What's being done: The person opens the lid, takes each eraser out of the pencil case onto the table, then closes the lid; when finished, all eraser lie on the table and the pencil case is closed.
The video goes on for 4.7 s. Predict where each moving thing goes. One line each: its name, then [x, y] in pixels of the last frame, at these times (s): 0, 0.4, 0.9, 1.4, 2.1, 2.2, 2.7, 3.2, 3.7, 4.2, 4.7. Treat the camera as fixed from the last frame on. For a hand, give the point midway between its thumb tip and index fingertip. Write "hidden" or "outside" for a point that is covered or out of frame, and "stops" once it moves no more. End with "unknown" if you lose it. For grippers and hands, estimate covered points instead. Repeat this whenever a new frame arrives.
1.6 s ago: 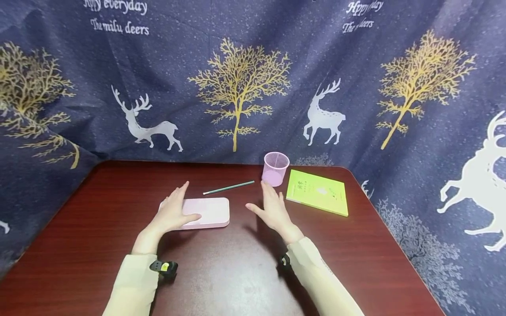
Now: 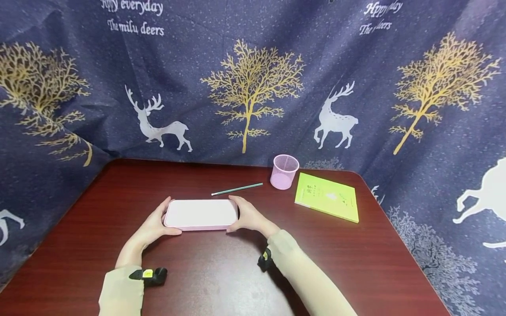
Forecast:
right hand: [226, 214] [227, 213] [227, 211] [228, 204] [234, 187] [235, 187] [234, 189] [234, 190] [236, 185] [208, 187] [185, 197]

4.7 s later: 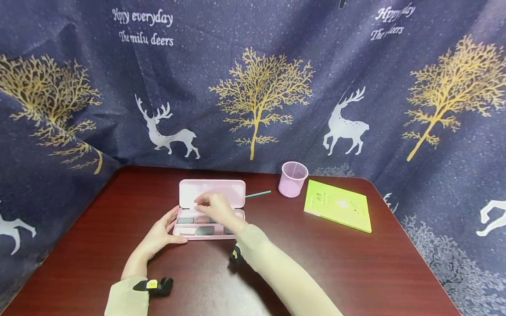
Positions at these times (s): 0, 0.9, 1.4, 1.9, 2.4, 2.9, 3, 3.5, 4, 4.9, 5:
gray-green eraser: [186, 220] [186, 220] [184, 220] [185, 220] [184, 220] [187, 218] [189, 218] [208, 209] [240, 207] [255, 220] [255, 220]
right hand: [193, 205] [185, 219] [185, 219] [185, 219] [183, 218] [185, 215] [187, 215] [208, 207] [240, 205] [255, 217] [254, 218]

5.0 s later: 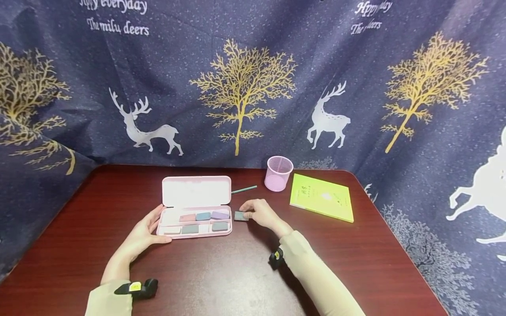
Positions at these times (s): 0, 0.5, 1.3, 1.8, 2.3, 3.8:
right hand: [240, 214] [239, 219] [240, 217] [240, 217] [226, 207] [182, 217]

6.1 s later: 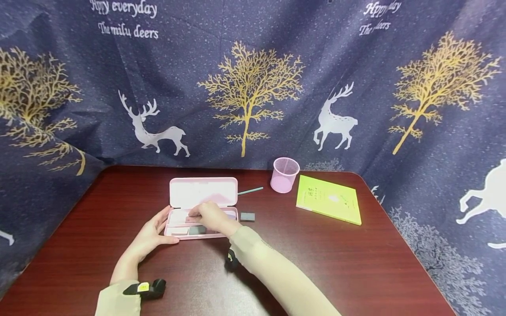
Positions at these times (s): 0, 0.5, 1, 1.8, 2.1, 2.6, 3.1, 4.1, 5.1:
pink eraser: [193, 219] [194, 215] [213, 208] [256, 209] [263, 215] stops
right hand: [187, 219] [190, 213] [209, 207] [251, 207] [263, 213] [261, 216] [259, 218] [259, 218] [222, 210]

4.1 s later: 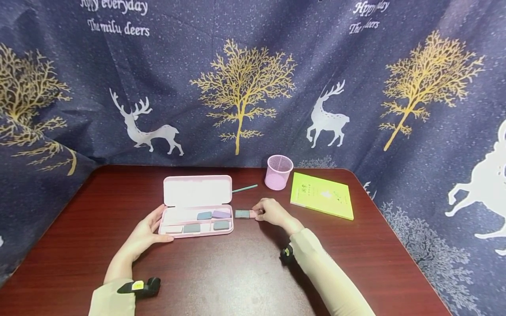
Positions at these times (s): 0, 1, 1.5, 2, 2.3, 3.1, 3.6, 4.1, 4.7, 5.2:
blue eraser: [205, 215] [205, 215] [205, 215] [203, 216] [203, 216] [203, 216] [203, 216] [202, 216] [210, 206] [236, 199]
right hand: [253, 215] [217, 208] [202, 214] [201, 214] [201, 214] [200, 214] [200, 216] [199, 215] [207, 205] [235, 199]

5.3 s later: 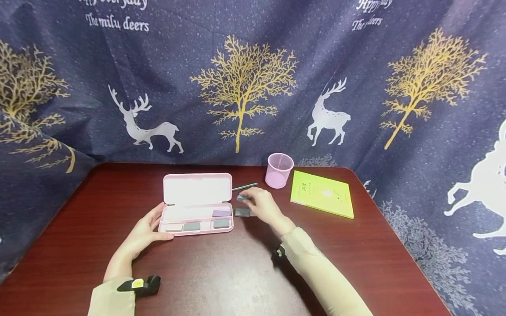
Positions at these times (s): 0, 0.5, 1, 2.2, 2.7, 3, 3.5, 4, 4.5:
blue eraser: [243, 198] [265, 203] [272, 209] [271, 211] [270, 211] [271, 211] stops
right hand: [241, 198] [264, 202] [270, 208] [269, 214] [268, 214] [268, 214] [268, 214] [257, 207] [232, 206]

